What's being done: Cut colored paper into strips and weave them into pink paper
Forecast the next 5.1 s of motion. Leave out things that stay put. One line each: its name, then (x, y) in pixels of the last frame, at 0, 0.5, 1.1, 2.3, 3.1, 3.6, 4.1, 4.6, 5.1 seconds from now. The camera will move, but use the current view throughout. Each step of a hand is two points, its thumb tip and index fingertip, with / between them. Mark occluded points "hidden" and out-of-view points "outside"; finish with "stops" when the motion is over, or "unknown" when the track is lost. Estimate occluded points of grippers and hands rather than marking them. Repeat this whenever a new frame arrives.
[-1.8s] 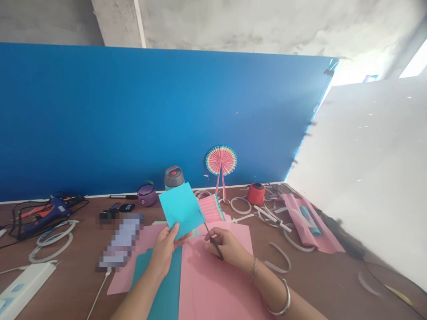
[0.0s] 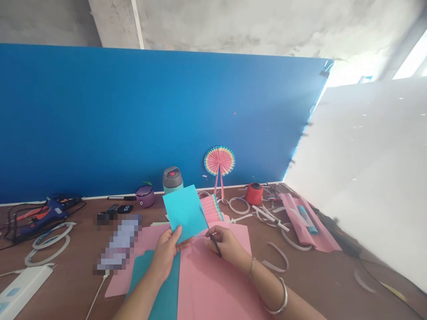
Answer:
turquoise paper sheet: (185, 213) (191, 216) (192, 217) (191, 218) (193, 218) (196, 220) (196, 220) (196, 221) (199, 223)
left hand: (185, 226)/(187, 226) (189, 228)/(191, 230) (190, 229)/(192, 231) (190, 229)/(192, 231) (192, 229)/(195, 232) (194, 232)/(195, 236) (194, 232)/(195, 236) (194, 233)/(196, 236) (195, 234)/(199, 235)
right hand: (204, 244)/(207, 239) (204, 242)/(208, 237) (205, 241)/(209, 237) (205, 240)/(210, 238) (211, 241)/(211, 235) (212, 239)/(212, 233) (210, 239)/(212, 234) (213, 238)/(213, 234) (215, 237)/(214, 231)

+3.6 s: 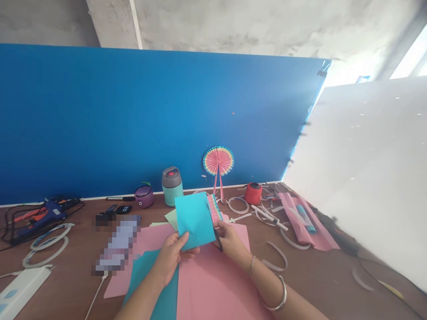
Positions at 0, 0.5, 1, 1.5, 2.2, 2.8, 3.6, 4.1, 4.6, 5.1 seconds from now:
turquoise paper sheet: (195, 220) (195, 220) (195, 221) (199, 223) (199, 223) (199, 224) (198, 223) (173, 210) (176, 211) (177, 211)
left hand: (193, 232)/(195, 236) (193, 232)/(195, 236) (194, 233)/(196, 236) (194, 234)/(199, 235) (195, 234)/(199, 236) (196, 236)/(200, 237) (195, 234)/(197, 237) (176, 222)/(174, 225) (180, 224)/(175, 229) (180, 224)/(176, 228)
right hand: (211, 239)/(211, 233) (210, 239)/(211, 234) (212, 238)/(213, 234) (214, 237)/(213, 231) (214, 236)/(213, 231) (216, 235)/(214, 230) (211, 234)/(214, 231) (205, 247)/(206, 243) stops

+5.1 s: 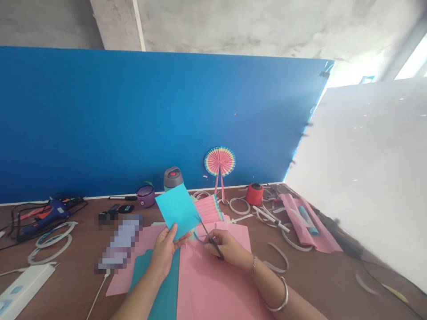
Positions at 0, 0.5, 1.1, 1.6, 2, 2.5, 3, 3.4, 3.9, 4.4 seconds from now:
left hand: (181, 224)/(178, 228) (181, 224)/(178, 228) (181, 224)/(178, 228) (181, 224)/(178, 228) (183, 224)/(183, 228) (184, 225)/(182, 230) (186, 226)/(188, 227) stops

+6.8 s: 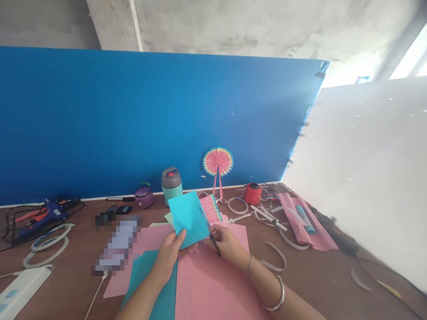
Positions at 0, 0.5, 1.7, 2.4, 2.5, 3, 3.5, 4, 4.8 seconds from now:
turquoise paper sheet: (189, 220) (190, 219) (190, 220) (190, 220) (190, 220) (192, 222) (192, 222) (195, 224) (196, 225)
right hand: (203, 243)/(207, 239) (207, 244)/(208, 239) (211, 245)/(208, 239) (211, 244)/(208, 239) (211, 244)/(209, 240) (211, 244)/(208, 237) (212, 244)/(210, 238) (211, 242)/(210, 237) (211, 240)/(210, 235)

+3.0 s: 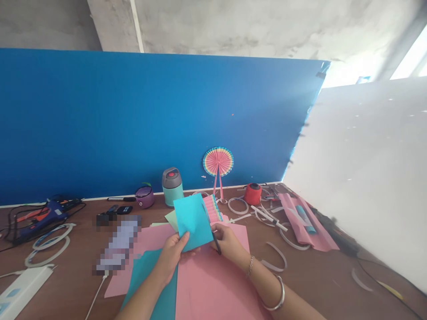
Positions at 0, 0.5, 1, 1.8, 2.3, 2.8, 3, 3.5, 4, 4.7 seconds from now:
turquoise paper sheet: (193, 222) (193, 222) (195, 224) (197, 225) (197, 225) (199, 226) (199, 227) (200, 228) (201, 229) (181, 216)
left hand: (193, 231)/(197, 235) (193, 232)/(197, 235) (194, 233)/(199, 236) (194, 234)/(200, 236) (196, 234)/(201, 238) (196, 235)/(202, 238) (196, 235)/(202, 239) (196, 236)/(204, 245) (199, 239)/(205, 244) (184, 225)/(187, 227)
right hand: (211, 245)/(209, 238) (213, 244)/(210, 238) (212, 243)/(211, 237) (212, 240)/(210, 235) (213, 240)/(211, 234) (215, 239)/(212, 233) (215, 239)/(212, 233) (214, 237)/(212, 232) (215, 236)/(213, 232) (206, 239)/(209, 236)

